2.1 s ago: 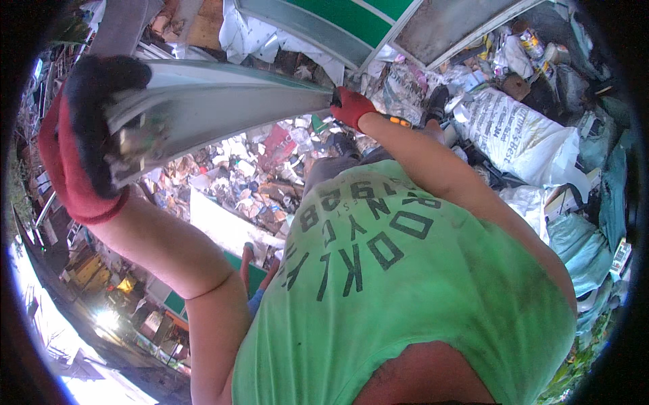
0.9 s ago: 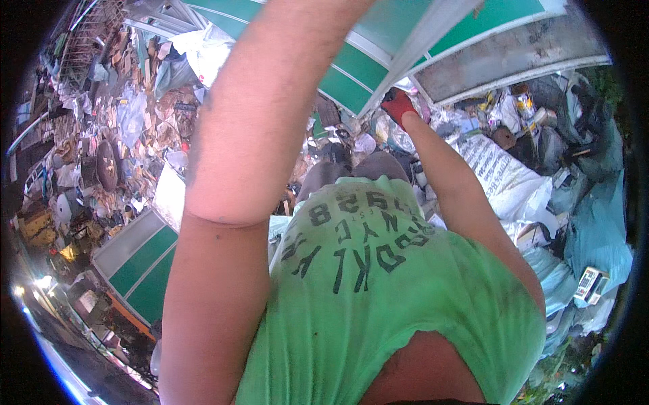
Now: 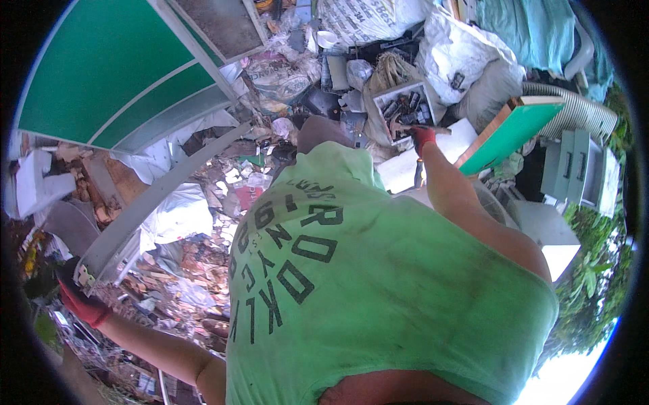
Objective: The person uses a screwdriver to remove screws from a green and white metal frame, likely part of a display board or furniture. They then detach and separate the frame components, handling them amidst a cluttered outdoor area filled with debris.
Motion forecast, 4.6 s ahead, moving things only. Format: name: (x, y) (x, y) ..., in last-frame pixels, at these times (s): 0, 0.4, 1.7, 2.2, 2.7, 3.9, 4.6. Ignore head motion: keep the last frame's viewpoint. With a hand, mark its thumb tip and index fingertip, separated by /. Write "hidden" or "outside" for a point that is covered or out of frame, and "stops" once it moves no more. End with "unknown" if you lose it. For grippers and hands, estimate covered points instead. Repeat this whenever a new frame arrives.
green and white metal-framed panel: (162, 192) (150, 205) (122, 294) (123, 298) (130, 308) (125, 321) (125, 312)
black and orange screwdriver: (418, 172) (420, 150) (167, 348) (189, 276) (171, 265) (172, 307) (134, 298)
left hand: (70, 278)/(65, 261) (57, 268)/(60, 252) (115, 272)/(70, 241) (121, 274)/(72, 249) (134, 286)/(88, 273) (146, 297)/(101, 280) (144, 294)/(101, 282)
right hand: (410, 125)/(411, 125) (421, 102)/(416, 105) (125, 265)/(111, 240) (205, 276)/(184, 253) (187, 263)/(170, 249) (201, 283)/(184, 267) (165, 276)/(139, 249)

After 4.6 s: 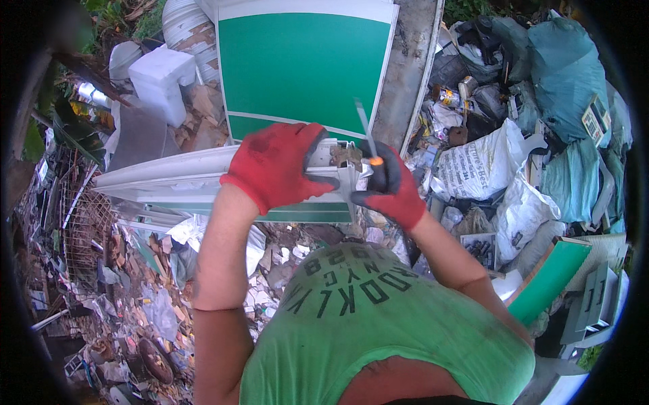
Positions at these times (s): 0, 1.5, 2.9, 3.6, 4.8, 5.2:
green and white metal-framed panel: (238, 187) (180, 214) (231, 211) (217, 279) (181, 364) (189, 368)
black and orange screwdriver: (374, 157) hidden hidden hidden (118, 333) (145, 388)
left hand: (325, 186)/(317, 127) (102, 226)/(98, 221) (79, 195)/(81, 183) (96, 345)/(95, 306) (160, 374)/(162, 362) (165, 386)/(163, 374)
right hand: (359, 196)/(366, 159) (410, 203)/(417, 177) (501, 172)/(505, 166) (503, 173)/(496, 170) (125, 339)/(112, 332) (143, 380)/(140, 388)

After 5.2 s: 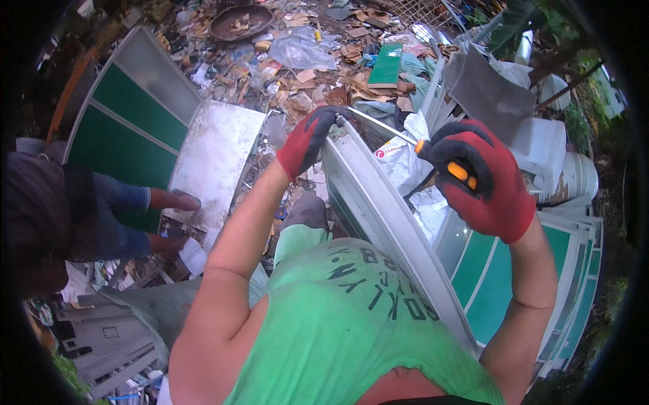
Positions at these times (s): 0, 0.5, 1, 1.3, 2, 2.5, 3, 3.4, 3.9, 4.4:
black and orange screwdriver: (426, 150) (392, 107) (313, 40) (324, 34) (311, 33) (313, 33) (279, 42) (281, 37) (329, 75) (306, 63)
left hand: (329, 117)/(343, 114) (333, 129)/(352, 114) (311, 126)/(327, 108) (313, 123)/(326, 104) (306, 123)/(319, 100) (306, 121)/(319, 101) (300, 129)/(310, 107) (292, 139)/(302, 110) (304, 139)/(309, 123) (312, 136)/(319, 114)
right hand: (458, 179)/(443, 147) (411, 112)/(390, 73) (293, 58)/(298, 6) (301, 49)/(308, 6) (292, 45)/(302, 20) (291, 41)/(295, 19) (263, 62)/(261, 28) (264, 50)/(264, 46) (277, 33)/(266, 40) (278, 18)/(266, 42)

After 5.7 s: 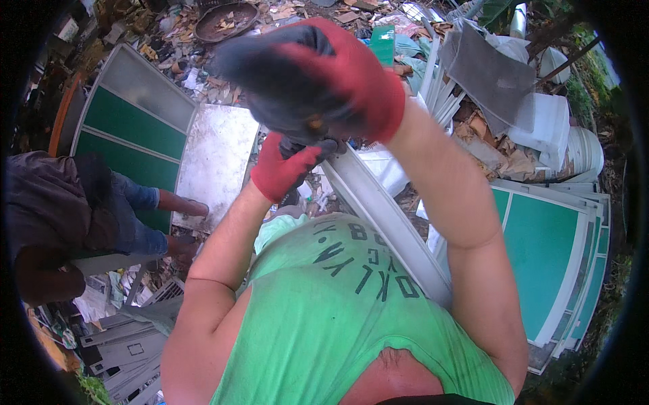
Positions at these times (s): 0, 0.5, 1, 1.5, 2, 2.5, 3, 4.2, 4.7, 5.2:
green and white metal-framed panel: (387, 221) (384, 223) (393, 231) (397, 230) (403, 230) (404, 229) (400, 225) stops
black and orange screwdriver: (314, 122) (278, 104) (264, 112) (295, 103) (296, 95) (337, 102) (354, 91) (322, 75) (331, 79) (354, 90)
left hand: (318, 149)/(325, 131) (317, 150)/(315, 127) (312, 149)/(310, 133) (306, 151)/(304, 126) (320, 156)/(321, 127) (333, 159)/(331, 128) (327, 156)/(326, 139) (324, 135)/(331, 118) (325, 134)/(331, 120) (323, 143)/(329, 131)
right hand: (245, 65)/(229, 90) (218, 103)/(230, 85) (296, 141)/(279, 101) (310, 139)/(301, 88) (305, 138)/(266, 60) (343, 142)/(337, 111) (351, 132)/(340, 98) (338, 117)/(330, 75) (344, 120)/(329, 79) (352, 83)/(330, 54)

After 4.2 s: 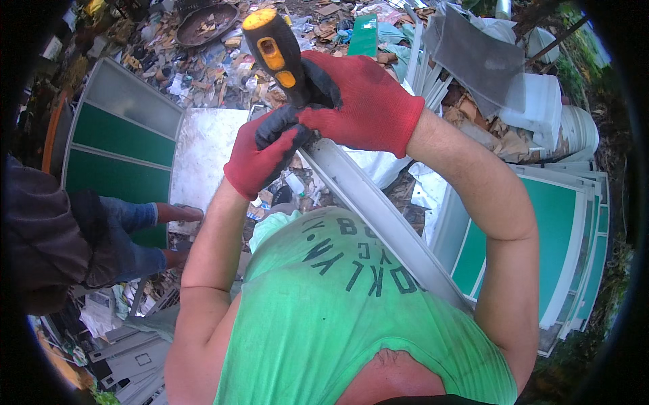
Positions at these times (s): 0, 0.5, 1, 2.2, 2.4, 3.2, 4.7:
green and white metal-framed panel: (383, 218) (383, 215) (385, 217) (373, 223) (380, 229) (378, 213) (393, 235)
black and orange screwdriver: (284, 73) (295, 75) (304, 87) (245, 67) (247, 62) hidden (268, 88)
left hand: (297, 133)/(304, 115) (299, 132)/(305, 116) (299, 141)/(305, 127) (296, 144)/(301, 131) (300, 148)/(304, 133) (315, 142)/(322, 124) (311, 142)/(305, 114)
right hand: (304, 115)/(293, 71) (312, 116)/(294, 76) (295, 81)/(279, 52) (219, 61)/(220, 70) (232, 57)/(229, 77) (242, 45)/(219, 67) (228, 83)/(243, 87)

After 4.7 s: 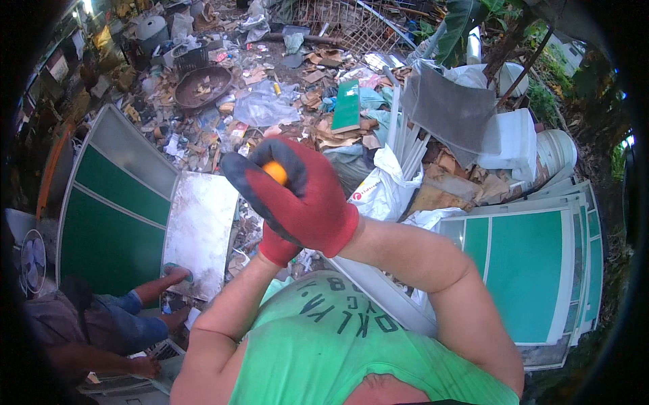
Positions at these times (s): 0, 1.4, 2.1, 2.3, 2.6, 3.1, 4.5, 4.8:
green and white metal-framed panel: (380, 289) (377, 282) (375, 282) (374, 282) (370, 278) (372, 283) stops
black and orange screwdriver: (276, 177) (281, 169) (269, 165) (266, 164) (276, 174) (282, 163) (348, 163) (341, 172)
left hand: (304, 214)/(299, 189) (301, 215)/(302, 205) (283, 212)/(285, 200) (287, 207)/(283, 187) (303, 209)/(294, 184) (300, 223)/(292, 205) (296, 236)/(299, 216) (297, 242)/(304, 221)
right hand: (247, 172)/(255, 174) (286, 199)/(280, 157) (282, 217)/(237, 178) (271, 195)/(246, 119) (303, 212)/(305, 179) (302, 207)/(292, 173) (341, 209)/(334, 172) (338, 217)/(332, 179)

